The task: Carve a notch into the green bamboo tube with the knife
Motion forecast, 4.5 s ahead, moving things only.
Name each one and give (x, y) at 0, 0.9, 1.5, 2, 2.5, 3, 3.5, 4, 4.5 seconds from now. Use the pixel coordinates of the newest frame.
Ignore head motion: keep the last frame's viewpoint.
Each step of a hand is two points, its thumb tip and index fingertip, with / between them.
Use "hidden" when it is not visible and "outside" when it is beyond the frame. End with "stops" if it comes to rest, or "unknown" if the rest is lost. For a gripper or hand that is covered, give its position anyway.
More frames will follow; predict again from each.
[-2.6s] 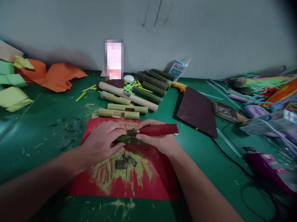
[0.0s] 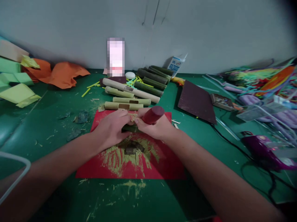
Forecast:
red-handled carving knife: (151, 117) (146, 113) (143, 110) (150, 106) (143, 119) (152, 108) (154, 107) (154, 112) (154, 115)
dark green bamboo tube: (131, 128) (136, 129) (139, 129) (138, 126) (139, 126) (140, 125) (140, 125) (136, 123) (134, 123)
right hand: (133, 122)/(143, 124) (143, 118)/(130, 112) (142, 91)/(131, 92) (153, 88)/(143, 88) (151, 96)/(133, 99) (160, 83)/(147, 84) (163, 86)/(151, 85) (150, 95)/(149, 90) (135, 124)/(139, 119)

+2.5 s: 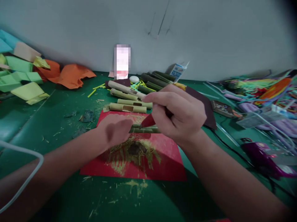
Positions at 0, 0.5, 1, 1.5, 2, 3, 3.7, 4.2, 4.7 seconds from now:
red-handled carving knife: (150, 120) (158, 110) (158, 110) (159, 114) (158, 117) (169, 112) (167, 112) (162, 109) (158, 105)
dark green bamboo tube: (142, 127) (143, 126) (142, 127) (139, 125) (137, 125) (141, 125) (140, 125) (138, 126) (138, 125)
right hand: (159, 99)/(142, 101) (166, 87)/(153, 88) (168, 90)/(157, 89) (157, 98)/(155, 93) (140, 124)/(143, 121) (150, 110)/(153, 110) (147, 112)/(149, 116) (145, 112)/(149, 116) (144, 110)/(149, 116)

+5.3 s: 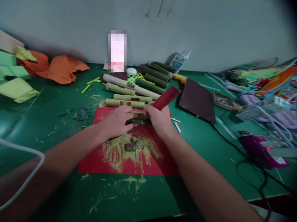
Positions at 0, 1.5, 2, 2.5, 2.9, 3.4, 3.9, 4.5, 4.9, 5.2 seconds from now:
red-handled carving knife: (164, 100) (164, 116) (163, 114) (160, 114) (163, 114) stops
dark green bamboo tube: (138, 120) (137, 127) (138, 128) (138, 129) (138, 127) (136, 125) stops
left hand: (135, 123)/(138, 119) (132, 127)/(135, 123) (130, 127)/(132, 125) (130, 128)/(133, 124) (132, 128)/(134, 123) (134, 127)/(135, 122) (135, 127)/(135, 122) (134, 127)/(137, 121) stops
right hand: (145, 108)/(149, 113) (136, 124)/(142, 122) (138, 121)/(143, 124) (136, 127)/(141, 125) (138, 121)/(143, 123) (133, 121)/(140, 121) (138, 120)/(146, 124) (133, 120)/(140, 120) stops

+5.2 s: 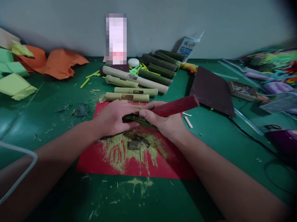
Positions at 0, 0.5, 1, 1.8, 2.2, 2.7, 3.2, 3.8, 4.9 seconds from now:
red-handled carving knife: (172, 108) (174, 110) (170, 109) (169, 118) (171, 112) (172, 111) (169, 112) (170, 120) (175, 113)
right hand: (136, 111)/(143, 114) (140, 112)/(143, 115) (137, 112)/(141, 115) (137, 117)/(142, 121) (137, 113)/(145, 114) (140, 108)/(145, 113) (137, 112)/(145, 114) (141, 115)/(147, 118) (145, 109)/(150, 115)

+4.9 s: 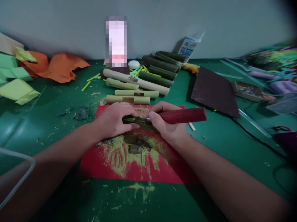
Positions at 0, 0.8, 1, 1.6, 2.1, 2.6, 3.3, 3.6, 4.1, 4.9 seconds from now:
red-handled carving knife: (176, 116) (181, 117) (187, 112) (174, 112) (180, 106) (178, 106) (172, 103) (168, 100) (159, 96) (165, 93)
right hand: (146, 112)/(151, 119) (148, 111)/(157, 119) (155, 104)/(157, 114) (145, 107)/(152, 103) (150, 104)/(156, 107) (145, 102)/(153, 107) (145, 105)/(151, 113) (144, 105)/(151, 112) (140, 103)/(147, 109) (144, 101)/(149, 108)

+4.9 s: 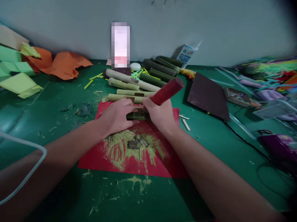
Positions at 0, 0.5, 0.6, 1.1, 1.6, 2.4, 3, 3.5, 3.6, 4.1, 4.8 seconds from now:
red-handled carving knife: (164, 94) (158, 102) (163, 96) (146, 117) (113, 90) (118, 106) (121, 114) (121, 114) (121, 113) (127, 134) (121, 126)
dark green bamboo tube: (138, 115) (136, 115) (136, 115) (133, 124) (137, 115) (141, 118) (142, 121) (141, 122) (141, 122) (146, 123) (142, 124)
left hand: (137, 120)/(137, 114) (138, 119)/(136, 115) (138, 119)/(136, 115) (151, 124)/(151, 98) (124, 94)/(124, 90) (127, 106)/(131, 102) (130, 116)/(135, 112) (131, 116)/(135, 109) (131, 116)/(135, 108) (134, 131)/(150, 128) (130, 126)/(139, 121)
right hand: (144, 100)/(149, 107) (140, 104)/(146, 110) (142, 104)/(148, 111) (138, 115)/(142, 114) (144, 120)/(146, 114) (150, 123)/(148, 117) (146, 126)/(145, 119) (145, 128)/(146, 120) stops

